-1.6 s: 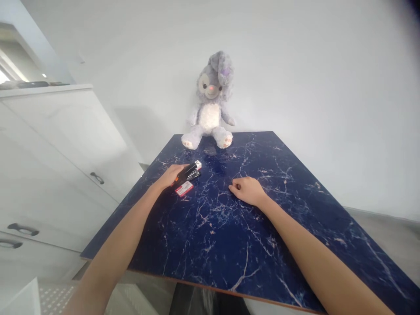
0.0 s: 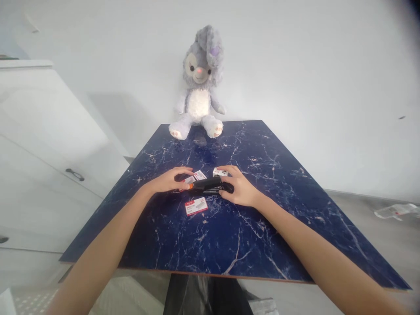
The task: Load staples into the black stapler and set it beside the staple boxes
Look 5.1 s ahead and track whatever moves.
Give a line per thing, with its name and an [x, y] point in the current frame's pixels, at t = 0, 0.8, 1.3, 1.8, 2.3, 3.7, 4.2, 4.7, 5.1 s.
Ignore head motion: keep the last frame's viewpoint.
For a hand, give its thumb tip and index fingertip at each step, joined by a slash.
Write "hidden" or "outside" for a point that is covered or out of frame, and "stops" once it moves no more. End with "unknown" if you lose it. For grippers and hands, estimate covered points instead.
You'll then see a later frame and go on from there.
red and white staple box: [196, 207] [196, 207] [196, 207] [196, 207] [193, 207] [195, 174] [202, 176] [212, 179] [211, 181]
red and white staple box: [190, 180] [189, 180] [185, 179] [202, 169] [186, 184] stops
left hand: [189, 186]/[194, 175] [189, 187]/[194, 176] [181, 187]/[184, 178] [196, 178]/[196, 164] [183, 189]/[184, 183] [191, 168]/[191, 167] [194, 171]/[195, 169] [196, 171]/[205, 169] [206, 182]/[208, 178]
right hand: [222, 190]/[219, 187] [220, 190]/[220, 188] [237, 187]/[238, 186] [221, 187]/[218, 174] [204, 211]/[198, 208] [221, 184]/[215, 176] [225, 177]/[219, 178] [229, 172]/[225, 171] [230, 174]/[224, 173]

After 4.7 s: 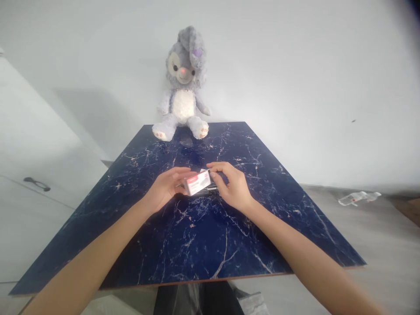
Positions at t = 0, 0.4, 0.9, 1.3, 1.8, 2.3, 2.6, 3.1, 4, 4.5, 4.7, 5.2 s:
black stapler with orange button: [200, 192] [200, 192] [200, 192] [200, 192] [200, 192] [196, 188] stops
red and white staple box: [198, 182] [198, 185] [195, 176] [200, 179] [210, 214] stops
left hand: [181, 175]/[191, 172] [192, 186]/[194, 182] [187, 178]/[188, 175] [193, 186]/[193, 179] [207, 210]/[205, 210] [186, 191]/[186, 176] [186, 197]/[189, 184] [186, 196]/[188, 188] stops
right hand: [215, 174]/[211, 174] [216, 177]/[210, 176] [234, 162]/[225, 163] [213, 173]/[208, 171] [223, 165]/[222, 160] [216, 183]/[212, 180] [212, 190]/[209, 189] [213, 189]/[210, 188] [221, 176]/[220, 173] [213, 186]/[211, 186] [213, 189]/[211, 189] [213, 190]/[210, 190]

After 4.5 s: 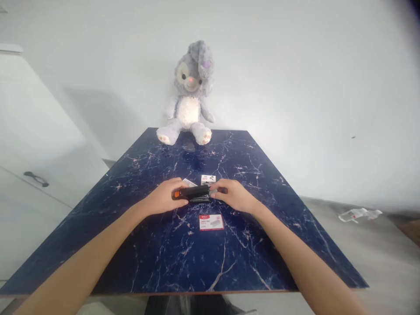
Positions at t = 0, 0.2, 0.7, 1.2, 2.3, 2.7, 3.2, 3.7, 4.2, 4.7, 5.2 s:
black stapler with orange button: [193, 193] [192, 193] [193, 194] [193, 194] [192, 196] [194, 194] [204, 198] [211, 200] stops
red and white staple box: [211, 222] [211, 222] [211, 222] [211, 222] [211, 222] [211, 222] [211, 222] [238, 246] [240, 239] [237, 237] [237, 236]
red and white staple box: hidden hidden hidden hidden hidden hidden [176, 198] [203, 213] [199, 219] stops
red and white staple box: [189, 183] [189, 183] [189, 183] [189, 183] [189, 183] [189, 183] [189, 183] [189, 183] [189, 186] [189, 196] [199, 205]
left hand: [186, 200]/[187, 194] [186, 201]/[186, 195] [187, 201]/[187, 194] [186, 201]/[187, 194] [182, 204]/[185, 193] [191, 210]/[195, 193] [170, 207]/[181, 187] [199, 220]/[203, 197] [183, 189]/[189, 182] [185, 202]/[194, 190] [198, 222]/[204, 190]
right hand: [213, 193]/[211, 192] [213, 195]/[211, 196] [213, 196]/[210, 196] [215, 195]/[213, 196] [214, 202]/[210, 177] [208, 203]/[204, 175] [218, 189]/[212, 181] [228, 242]/[239, 230] [237, 243]/[241, 227] [235, 242]/[237, 228] [235, 242]/[237, 228]

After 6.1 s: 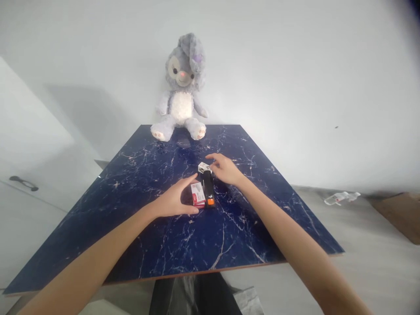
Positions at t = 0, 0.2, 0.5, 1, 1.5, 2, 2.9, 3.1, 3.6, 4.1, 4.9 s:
black stapler with orange button: [209, 189] [209, 189] [209, 189] [209, 189] [209, 189] [209, 189] [209, 188] [210, 190] [209, 190] [211, 189] [232, 181]
red and white staple box: [198, 193] [199, 195] [199, 195] [199, 196] [199, 196] [199, 196] [199, 195] [200, 195] [199, 195] [200, 195] [224, 186]
red and white staple box: [199, 207] [199, 207] [199, 207] [199, 207] [199, 207] [199, 207] [201, 204] [202, 205] [201, 207] [203, 207] [228, 198]
red and white staple box: [199, 203] [199, 203] [199, 203] [199, 203] [199, 203] [199, 203] [200, 204] [201, 205] [200, 206] [201, 205] [226, 196]
small white box with black print: [204, 167] [203, 168] [203, 169] [206, 169] [196, 175] [194, 182] [199, 179] [199, 179] [198, 179] [201, 179] [222, 172]
left hand: [197, 210]/[197, 175] [198, 208]/[199, 176] [200, 209]/[200, 177] [189, 186]/[189, 167] [185, 185]/[190, 168] [183, 187]/[189, 170] [197, 212]/[197, 177] [196, 213]/[197, 181] [197, 212]/[196, 176] [200, 209]/[198, 176] [226, 199]/[221, 171]
right hand: [212, 165]/[206, 160] [207, 169]/[202, 166] [211, 167]/[205, 166] [210, 170]/[209, 164] [207, 161]/[199, 170] [210, 161]/[198, 169] [213, 201]/[209, 180] [214, 189]/[210, 181] [220, 186]/[214, 179] [219, 196]/[209, 170] [236, 184]/[233, 175]

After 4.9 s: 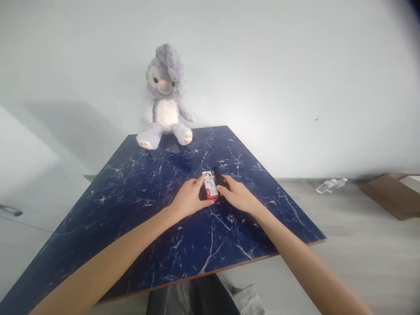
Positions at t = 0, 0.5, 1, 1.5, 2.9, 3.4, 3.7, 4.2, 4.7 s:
black stapler with orange button: [219, 182] [248, 155] [245, 160] stops
red and white staple box: [211, 188] [241, 162] [240, 163] [240, 163] [240, 163] [240, 163] [240, 163] [240, 163] hidden
red and white staple box: [213, 200] [244, 170] [242, 171] [242, 171] [242, 171] [242, 171] [242, 171] [242, 171] hidden
red and white staple box: [213, 198] [243, 167] [242, 169] [242, 169] [242, 169] [242, 169] [242, 169] [242, 169] hidden
small white box with black print: [207, 175] [236, 154] [233, 156] [233, 156] [233, 156] [233, 156] [233, 156] [233, 156] hidden
left hand: [214, 201]/[207, 174] [241, 171]/[231, 154] [173, 178]/[174, 170] [177, 183]/[178, 177] stops
right hand: [221, 185]/[219, 177] [252, 156]/[252, 153] [208, 172]/[205, 163] [203, 173]/[201, 170] [215, 159]/[211, 161] [214, 159]/[209, 165] [213, 158]/[209, 166] [206, 164]/[204, 168] [226, 153]/[224, 150]

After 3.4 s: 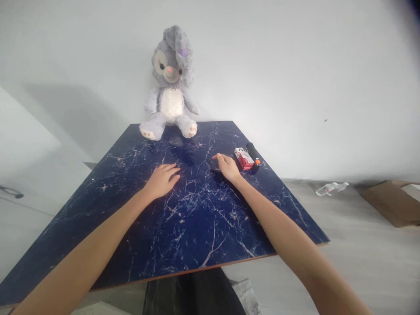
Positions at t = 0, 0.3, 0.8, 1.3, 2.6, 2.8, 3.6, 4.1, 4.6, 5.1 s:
black stapler with orange button: [253, 156] [253, 156] [253, 156] [253, 156] [252, 151] [248, 149] [141, 165] [147, 168] [146, 171] [151, 166]
red and white staple box: [245, 159] [245, 159] [245, 159] hidden [244, 160] [241, 159] [135, 164] [135, 163] [129, 163] [122, 157]
red and white staple box: [247, 165] [247, 165] [247, 165] hidden [245, 166] [242, 165] hidden hidden hidden [135, 167]
small white box with black print: [239, 151] [239, 151] [239, 151] hidden [239, 152] [235, 152] [143, 156] [148, 156] stops
left hand: [179, 175]/[181, 169] [179, 175]/[181, 169] [179, 173]/[181, 170] [179, 174]/[181, 169] [177, 172]/[178, 167] [176, 172]/[179, 167] [132, 165]/[130, 160] [137, 173]/[131, 160] [129, 167]/[129, 162] [117, 163]/[119, 154]
right hand: [219, 154]/[213, 160] [218, 153]/[213, 160] [210, 159]/[208, 162] [232, 148]/[230, 145] [248, 152]/[251, 155] [245, 151]/[245, 156] unknown

